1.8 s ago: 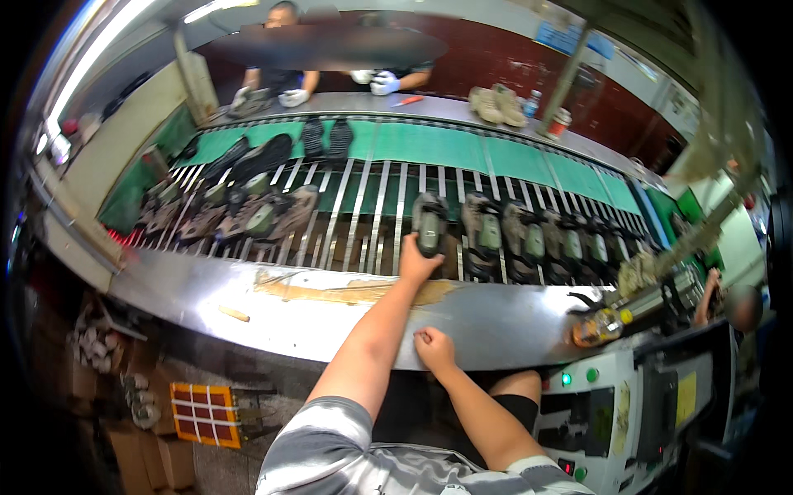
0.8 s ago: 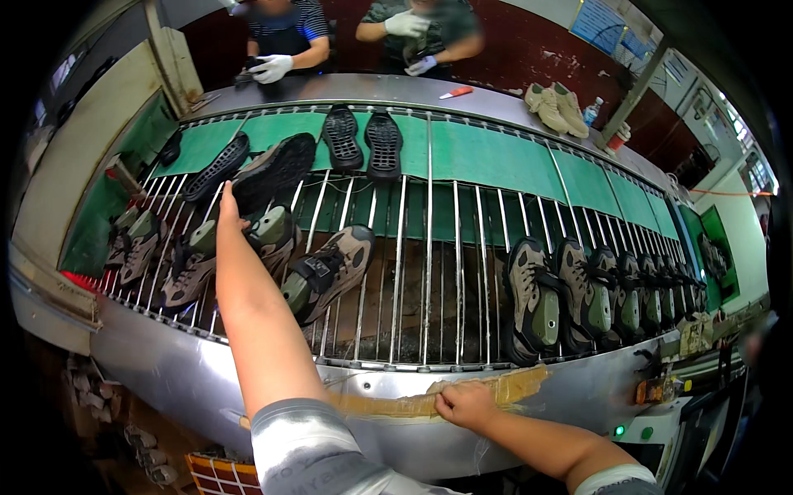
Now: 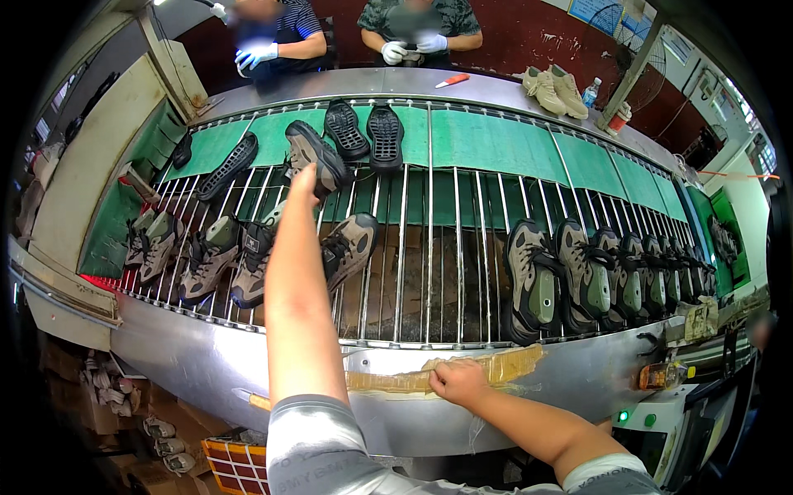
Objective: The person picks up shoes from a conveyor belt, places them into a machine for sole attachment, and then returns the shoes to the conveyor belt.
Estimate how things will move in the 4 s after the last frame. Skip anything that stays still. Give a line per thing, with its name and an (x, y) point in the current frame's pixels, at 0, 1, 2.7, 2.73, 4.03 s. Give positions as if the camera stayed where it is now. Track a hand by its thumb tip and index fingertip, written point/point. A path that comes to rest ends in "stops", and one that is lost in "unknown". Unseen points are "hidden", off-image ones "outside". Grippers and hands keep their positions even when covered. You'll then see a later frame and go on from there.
left hand: (315, 165)/(311, 173) (299, 160)/(307, 159) (589, 474)/(583, 479) (588, 473)/(583, 478) (579, 422)/(572, 422)

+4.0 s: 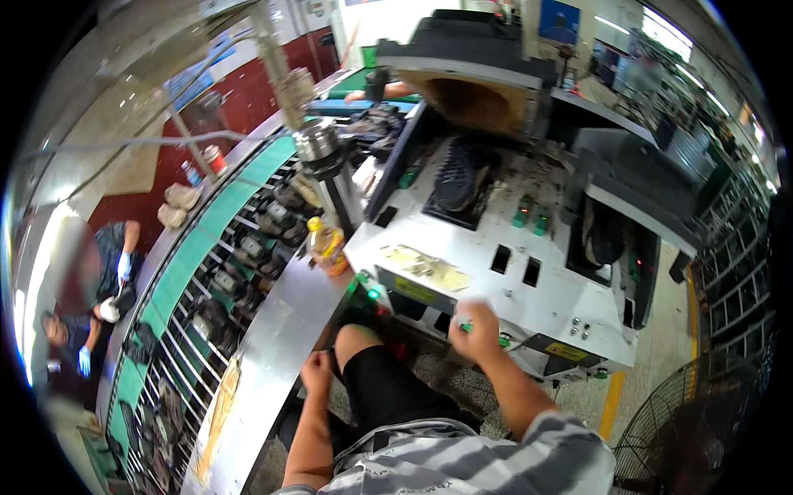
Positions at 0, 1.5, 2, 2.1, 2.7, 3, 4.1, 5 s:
brown hiking shoe with green last: (458, 176) (227, 382) (201, 446) (198, 436) (194, 387) (193, 368) (202, 348) (202, 348)
left hand: (324, 355)/(326, 360) (251, 411)/(257, 398) (248, 452)/(237, 459) (247, 444)/(233, 451) (227, 394)/(212, 402) (219, 369)/(203, 379) (258, 395)/(249, 389) (256, 396)/(253, 394)
right hand: (457, 319)/(463, 308) (299, 383)/(297, 363) (461, 388)/(463, 388) (447, 386)/(449, 387) (437, 390)/(439, 390) (437, 389)/(439, 388) (459, 376)/(461, 375) (449, 390)/(450, 388)

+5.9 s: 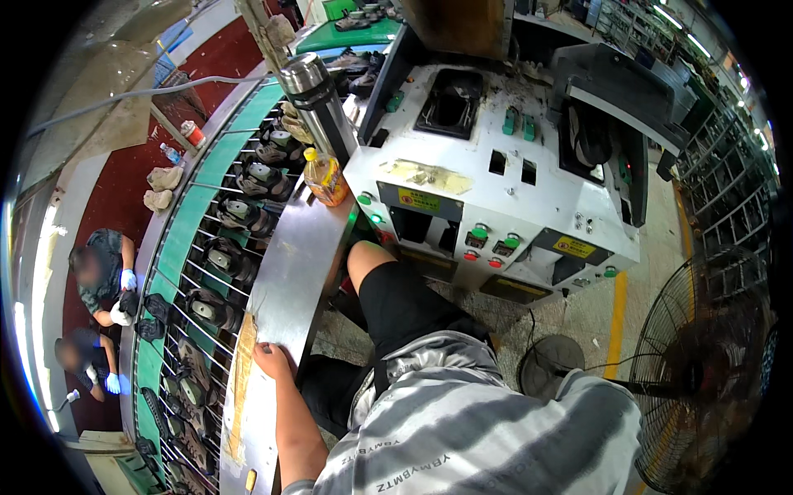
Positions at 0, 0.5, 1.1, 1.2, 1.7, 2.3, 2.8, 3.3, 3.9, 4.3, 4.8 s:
brown hiking shoe with green last: (587, 136) (587, 136) (587, 136) (596, 131) (612, 119) (514, 173) (228, 387) (227, 367) (205, 340) (195, 334) (190, 333)
left hand: (272, 347)/(268, 346) (272, 349)/(269, 349) (271, 357)/(268, 355) (273, 359)/(269, 356) (279, 366)/(275, 363) (373, 307)/(356, 282) (252, 421)/(236, 414) (257, 374)/(239, 388) (222, 335)/(210, 351) (216, 335)/(205, 350) (214, 336)/(202, 350)
right hand: (454, 310)/(454, 308) (463, 314)/(463, 311) (524, 164)/(527, 154) (561, 113)/(575, 96) (593, 138)/(623, 135) (514, 226)/(509, 222) (306, 358)/(266, 335) (390, 269)/(379, 252) (407, 292)/(401, 280) (419, 287)/(411, 276) (203, 258)/(207, 244)

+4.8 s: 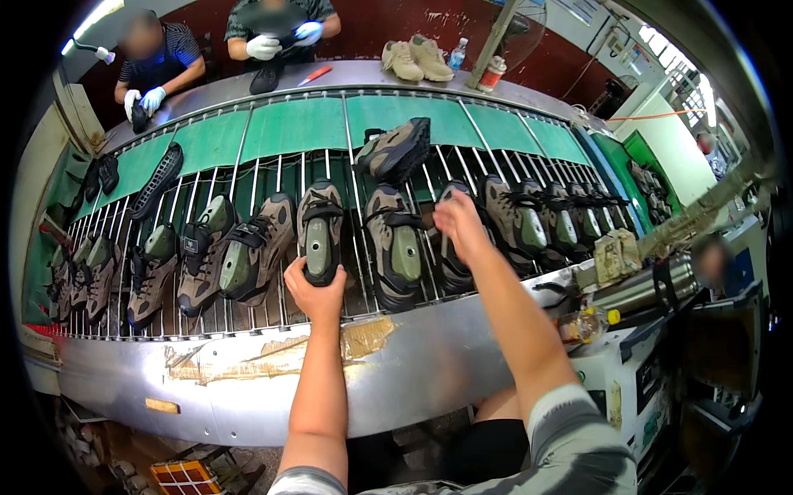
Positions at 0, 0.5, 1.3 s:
brown hiking shoe with green last: (394, 150) (397, 145) (561, 376)
left hand: (337, 269)/(306, 260) (343, 270)/(312, 257) (367, 314)/(347, 305)
right hand: (442, 209)/(451, 196) (403, 152)/(398, 156) (587, 413)/(558, 377)

